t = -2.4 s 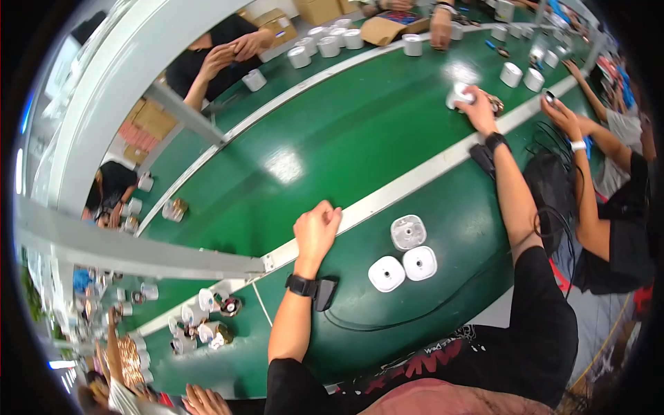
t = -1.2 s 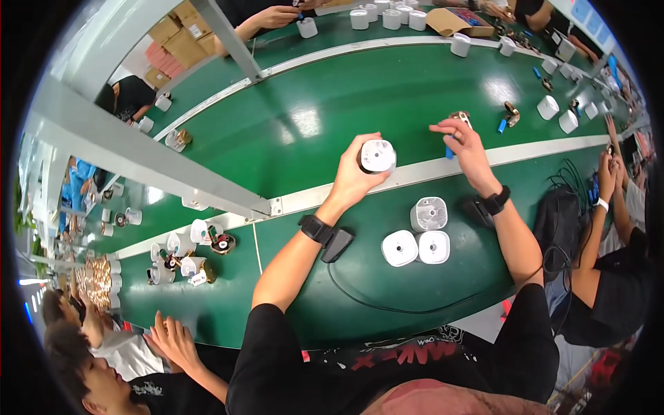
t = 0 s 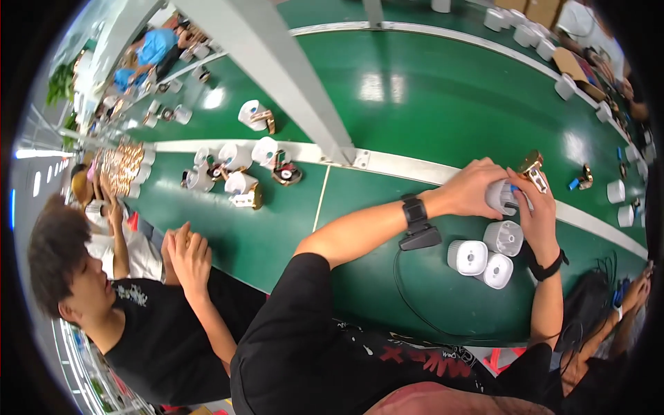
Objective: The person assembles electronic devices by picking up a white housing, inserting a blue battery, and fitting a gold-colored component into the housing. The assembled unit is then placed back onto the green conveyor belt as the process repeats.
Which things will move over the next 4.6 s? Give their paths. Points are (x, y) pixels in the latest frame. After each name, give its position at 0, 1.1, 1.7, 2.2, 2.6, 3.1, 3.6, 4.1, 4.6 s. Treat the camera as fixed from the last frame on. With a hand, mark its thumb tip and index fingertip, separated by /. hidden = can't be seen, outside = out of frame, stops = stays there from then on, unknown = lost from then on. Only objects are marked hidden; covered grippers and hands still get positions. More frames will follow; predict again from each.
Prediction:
white housing: (502, 195) (491, 193) (465, 126) (424, 124) stops
gold component with blue battery: (533, 169) (522, 180) (504, 145) (438, 127) stops
white housing: (503, 238) (503, 238) (503, 238) (503, 238) (503, 238) (503, 238) (503, 238) (505, 241) (513, 211)
gold component with blue battery: (584, 178) (584, 178) (565, 170) (562, 162) (557, 170) (569, 162) (584, 164) (580, 173) (581, 169)
left hand: (496, 218)/(512, 179) (498, 213)/(505, 183) (456, 143)/(451, 114) (412, 146)/(401, 116) unknown
right hand: (517, 193)/(512, 179) (496, 221)/(499, 171) (550, 183)/(551, 172) (544, 174)/(552, 173) (562, 173)/(556, 161) (589, 163)/(579, 147) (600, 176)/(591, 155) (575, 173)/(570, 157) (564, 179)/(563, 166)

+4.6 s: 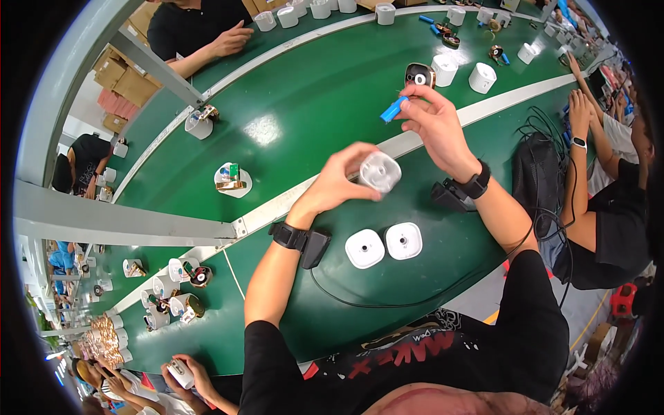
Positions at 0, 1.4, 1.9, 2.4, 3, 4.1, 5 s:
white housing: (379, 172) (338, 139) (257, 139) (251, 154) (177, 203) stops
gold component with blue battery: (418, 79) (371, 128) (282, 121) (267, 135) (182, 186) stops
white housing: (444, 68) (444, 68) (444, 68) (444, 68) (444, 68) (342, 152) (310, 163)
gold component with blue battery: (497, 53) (497, 53) (497, 53) (497, 53) (497, 53) (467, 59) (468, 49)
left hand: (380, 201)/(385, 157) (351, 154)/(330, 122) (264, 138)/(242, 136) (264, 153)/(234, 151) (396, 100)/(390, 78) (331, 178)/(312, 152) (339, 170)/(301, 149)
right hand: (403, 104)/(395, 95) (383, 179)/(358, 141) (458, 299)/(446, 277) (513, 296)/(504, 325) (470, 73)/(474, 67) (469, 67)/(476, 58) (477, 49)/(457, 43)

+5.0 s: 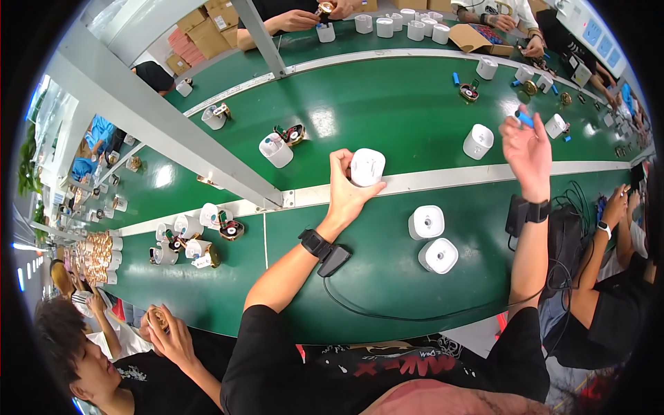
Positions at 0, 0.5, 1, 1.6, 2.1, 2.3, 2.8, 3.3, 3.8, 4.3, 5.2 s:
white housing: (366, 167) (402, 157) (405, 162) (395, 165) (391, 168) (342, 136) (306, 136) stops
gold component with blue battery: (522, 119) (461, 143) (469, 153) (401, 198) (405, 205) (376, 150) (325, 155) stops
white housing: (478, 141) (478, 141) (478, 141) (478, 141) (478, 141) (478, 141) (478, 141) (417, 147) (389, 144) (392, 151) (398, 161)
gold component with blue battery: (566, 131) (566, 131) (566, 131) (566, 131) (566, 131) (566, 131) (566, 131) (566, 131) (566, 131) (542, 126) (497, 150)
left hand: (383, 182)/(356, 153) (413, 177)/(396, 138) (408, 182)/(405, 139) (407, 183)/(405, 141) (402, 182)/(403, 142) (361, 152)/(342, 120) (321, 146)/(300, 115) (419, 171)/(427, 136) (396, 156)/(387, 129) (393, 164)/(380, 141) (415, 175)/(399, 141)
right hand: (532, 118)/(518, 107) (446, 151)/(436, 142) (436, 166)/(438, 156) (428, 181)/(418, 162) (428, 185)/(415, 167) (461, 154)/(452, 139) (469, 166)/(463, 151) (437, 102)/(441, 87) (500, 110)/(505, 112) (538, 133)/(547, 142) (458, 145)/(454, 136)

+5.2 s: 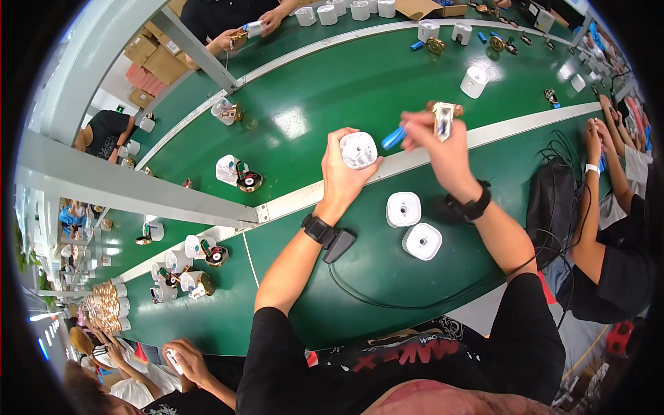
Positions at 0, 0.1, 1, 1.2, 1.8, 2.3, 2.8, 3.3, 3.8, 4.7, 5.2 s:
white housing: (358, 150) (367, 148) (373, 145) (376, 149) (361, 150) (286, 141) stops
gold component with blue battery: (443, 117) (433, 130) (426, 134) (412, 140) (388, 153) (306, 148) (292, 166) stops
white housing: (404, 210) (404, 210) (404, 210) (404, 210) (404, 210) (408, 214) (399, 205) (402, 202) (400, 199) (367, 169) (351, 151)
gold component with blue battery: (551, 98) (551, 98) (551, 98) (551, 98) (551, 98) (551, 98) (551, 98) (537, 102) (526, 103) (454, 90) (430, 111)
left hand: (379, 160)/(355, 131) (385, 159)/(360, 129) (379, 160)/(369, 127) (376, 162)/(372, 130) (378, 156)/(365, 128) (314, 141)/(285, 129) (286, 185)/(252, 163) (370, 220)/(361, 176) (387, 219)/(397, 184) (377, 188)/(354, 157) (363, 174)/(333, 140)
right hand: (413, 121)/(407, 112) (403, 138)/(400, 132) (398, 154)/(413, 150) (393, 161)/(402, 152) (399, 174)/(387, 155) (412, 215)/(393, 183) (401, 199)/(397, 185) (523, 107)/(529, 105) (517, 107)/(529, 108) (458, 89)/(434, 80) (400, 142)/(391, 131)

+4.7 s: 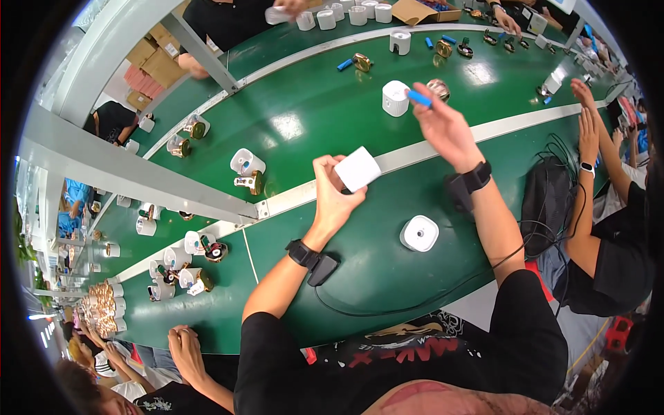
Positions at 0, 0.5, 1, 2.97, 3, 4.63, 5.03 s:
white housing: (356, 169) (340, 151) (343, 163) (265, 156) (266, 154) (223, 168) (223, 168)
gold component with blue battery: (436, 91) (405, 112) (405, 119) (266, 135) (261, 134) (248, 149) (248, 149)
white housing: (395, 98) (395, 98) (395, 98) (395, 98) (395, 98) (367, 136) (363, 144)
gold component with blue battery: (544, 93) (544, 93) (544, 93) (544, 93) (544, 93) (451, 79) (436, 92)
left hand: (366, 188)/(343, 158) (352, 173)/(323, 142) (360, 173)/(324, 152) (279, 155)/(253, 146) (279, 156)/(252, 147) (371, 155)/(344, 123) (376, 158)/(352, 136)
right hand: (443, 91)/(420, 82) (386, 142)/(378, 132) (381, 154)/(377, 143) (372, 133)/(374, 121) (365, 130)/(364, 113) (471, 86)/(460, 85) (408, 104)/(396, 98)

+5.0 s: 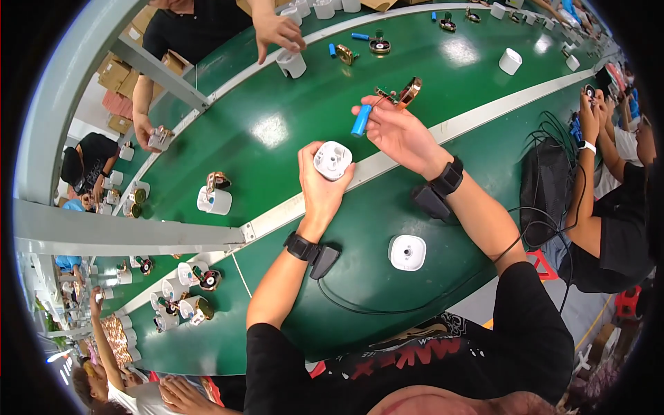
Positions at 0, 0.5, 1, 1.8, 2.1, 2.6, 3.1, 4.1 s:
white housing: (332, 160) (342, 164) (335, 161) (330, 161) (341, 168) (344, 170) (341, 172) (342, 166)
gold component with blue battery: (403, 95) (360, 171) (327, 184) (333, 179) (352, 195) (360, 183) (359, 199) (371, 187)
left hand: (352, 165)/(324, 146) (357, 169)/(330, 148) (356, 170)/(330, 149) (355, 169)/(333, 150) (360, 175)/(344, 154) (368, 187)/(350, 156) (360, 178)/(342, 153) (359, 179)/(346, 148)
right hand: (378, 105)/(364, 99) (357, 146)/(356, 138) (360, 151)/(361, 150) (362, 165)/(343, 157) (376, 166)/(348, 164) (369, 168)/(369, 172) (359, 175)/(366, 163) (366, 166)/(364, 158)

